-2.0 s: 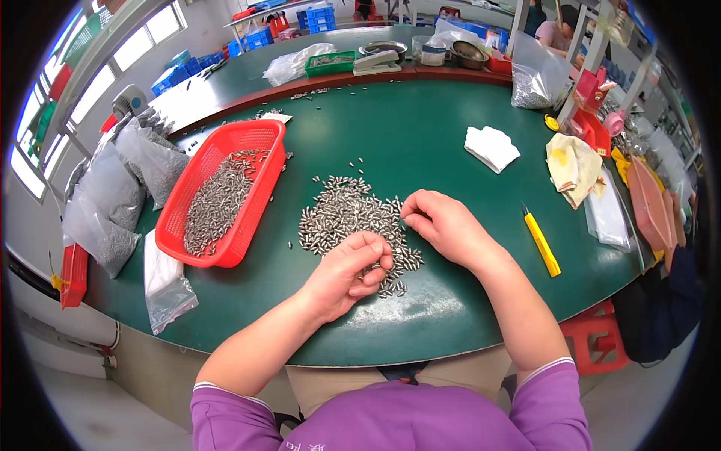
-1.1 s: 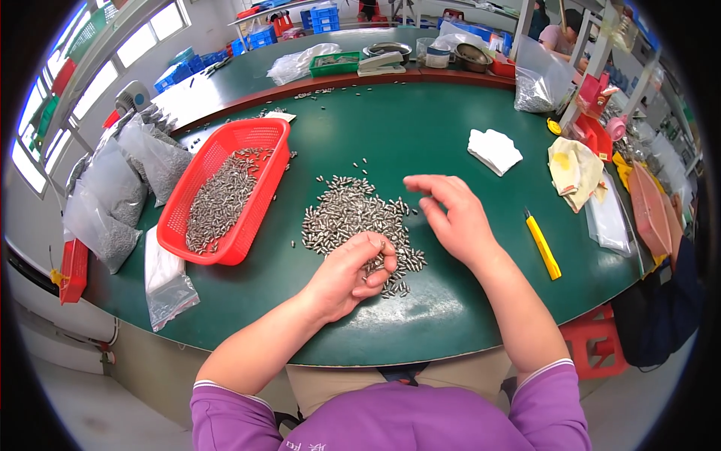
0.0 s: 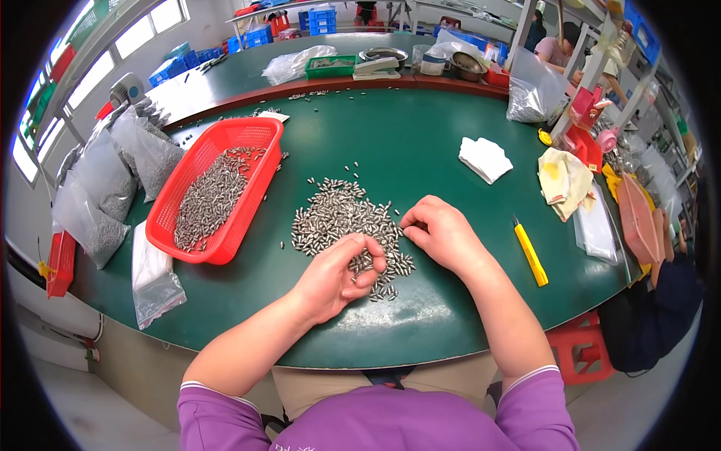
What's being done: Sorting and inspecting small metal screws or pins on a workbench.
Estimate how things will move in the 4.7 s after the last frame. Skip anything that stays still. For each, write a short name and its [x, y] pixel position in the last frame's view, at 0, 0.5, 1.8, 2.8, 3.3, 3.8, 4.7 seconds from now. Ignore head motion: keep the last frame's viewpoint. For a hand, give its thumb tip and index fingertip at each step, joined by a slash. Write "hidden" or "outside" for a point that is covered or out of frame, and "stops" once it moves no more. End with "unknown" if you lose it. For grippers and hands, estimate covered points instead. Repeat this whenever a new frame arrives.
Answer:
small metal pin: hidden hidden hidden [394, 220] [379, 241] hidden hidden
left hand: [360, 237]/[376, 251] [363, 240]/[375, 251] [366, 244]/[379, 252] [368, 251]/[376, 246] [368, 245]/[371, 244] stops
right hand: [411, 231]/[409, 224] [411, 225]/[413, 220] [411, 221]/[405, 211] [402, 222]/[403, 214] [386, 244]/[378, 221] [403, 217]/[393, 199] [393, 233]/[390, 230]

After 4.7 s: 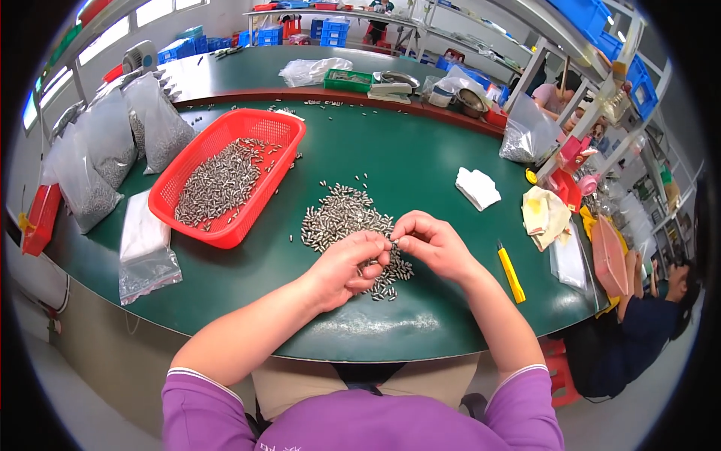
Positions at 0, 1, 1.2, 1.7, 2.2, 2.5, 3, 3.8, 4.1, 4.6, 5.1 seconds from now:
handful of small metal pins: [367, 265] [372, 271] [374, 271] [374, 284] stops
small metal pin: hidden hidden [408, 274] [401, 267] [397, 264] [395, 262] hidden hidden hidden hidden hidden
left hand: [381, 244]/[385, 246] [379, 256]/[392, 262] [380, 252]/[392, 261] [391, 265]/[393, 268] stops
right hand: [400, 241]/[397, 238] [427, 270]/[426, 257] [418, 277]/[420, 266] [411, 264]/[412, 261] [404, 263]/[404, 259] [403, 264]/[401, 257] [422, 250]/[421, 244] [409, 268]/[412, 260] [404, 266]/[402, 251] [409, 255]/[405, 241] [415, 264]/[415, 257]

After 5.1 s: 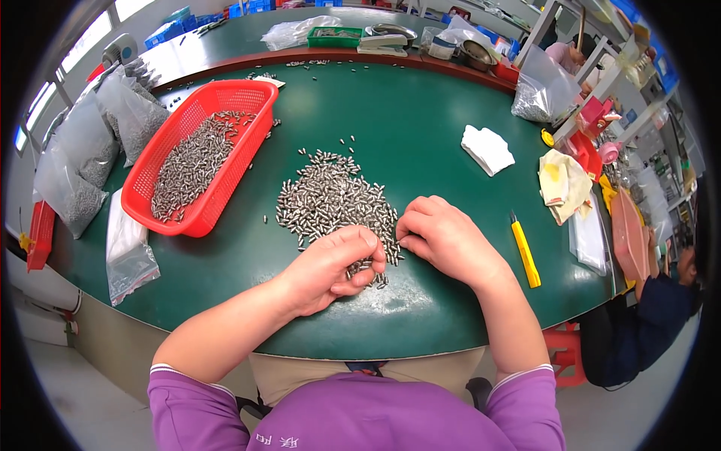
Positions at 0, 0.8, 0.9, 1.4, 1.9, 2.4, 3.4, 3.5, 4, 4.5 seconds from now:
right hand: [410, 242]/[409, 234] [399, 242]/[401, 237] [395, 247]/[396, 242] [416, 236]/[415, 228] [411, 252]/[411, 243] [392, 253]/[390, 243] [401, 241]/[402, 232] [398, 245]/[397, 235] [391, 249]/[387, 226] [410, 238]/[405, 229]

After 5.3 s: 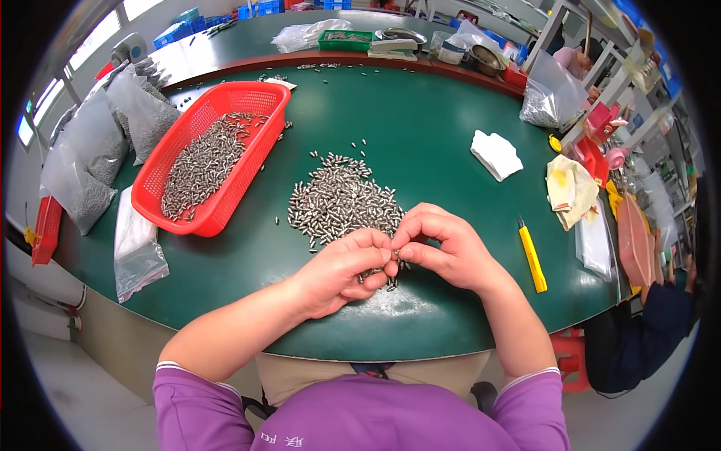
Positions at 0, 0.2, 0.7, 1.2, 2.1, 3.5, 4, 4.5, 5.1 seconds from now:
right hand: [402, 252]/[399, 244] [399, 253]/[395, 244] [420, 246]/[416, 238] [415, 249]/[412, 240] [401, 253]/[396, 231] [402, 253]/[400, 233] [414, 260]/[418, 246] [412, 249]/[413, 241] [405, 251]/[401, 239]

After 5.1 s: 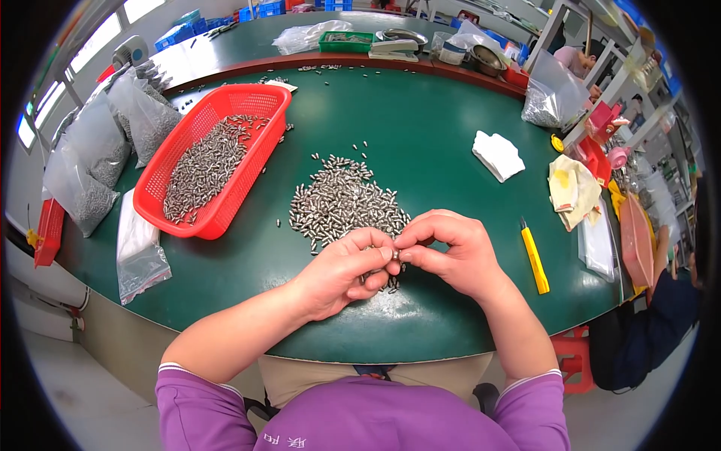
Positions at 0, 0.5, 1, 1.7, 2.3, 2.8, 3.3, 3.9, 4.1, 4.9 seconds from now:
left hand: [388, 249]/[391, 251] [384, 243]/[383, 242] [380, 236]/[379, 236] [386, 246]/[389, 249] [376, 246]/[388, 257] [370, 229]/[379, 256] [385, 250]/[391, 255] [388, 254]/[391, 255] [384, 248]/[392, 257] unknown
right hand: [406, 253]/[403, 242] [397, 257]/[399, 244] [401, 248]/[403, 237] [402, 251]/[397, 229] [422, 230]/[417, 218] [416, 262]/[411, 255] [409, 250]/[408, 241] [402, 253]/[391, 235] [420, 226]/[411, 213] [419, 242]/[416, 234]

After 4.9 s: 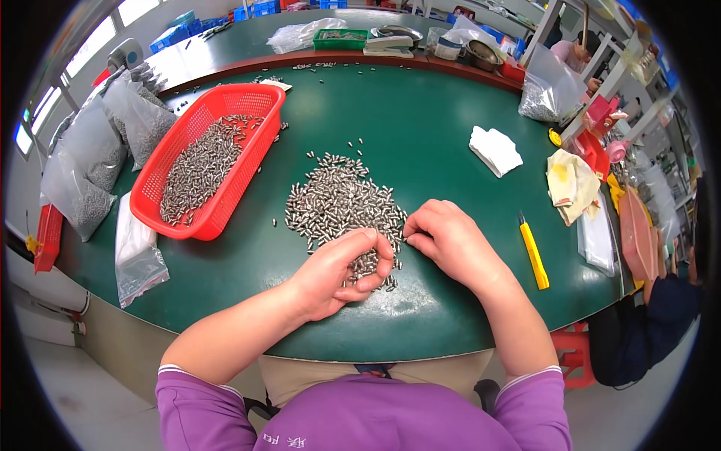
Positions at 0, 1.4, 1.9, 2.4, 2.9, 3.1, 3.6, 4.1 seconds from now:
right hand: [416, 239]/[413, 231] [415, 238]/[414, 232] [400, 246]/[399, 239] [412, 221]/[409, 214] [419, 231]/[419, 225] [414, 232]/[417, 224] [401, 253]/[398, 236] [419, 217]/[415, 200]

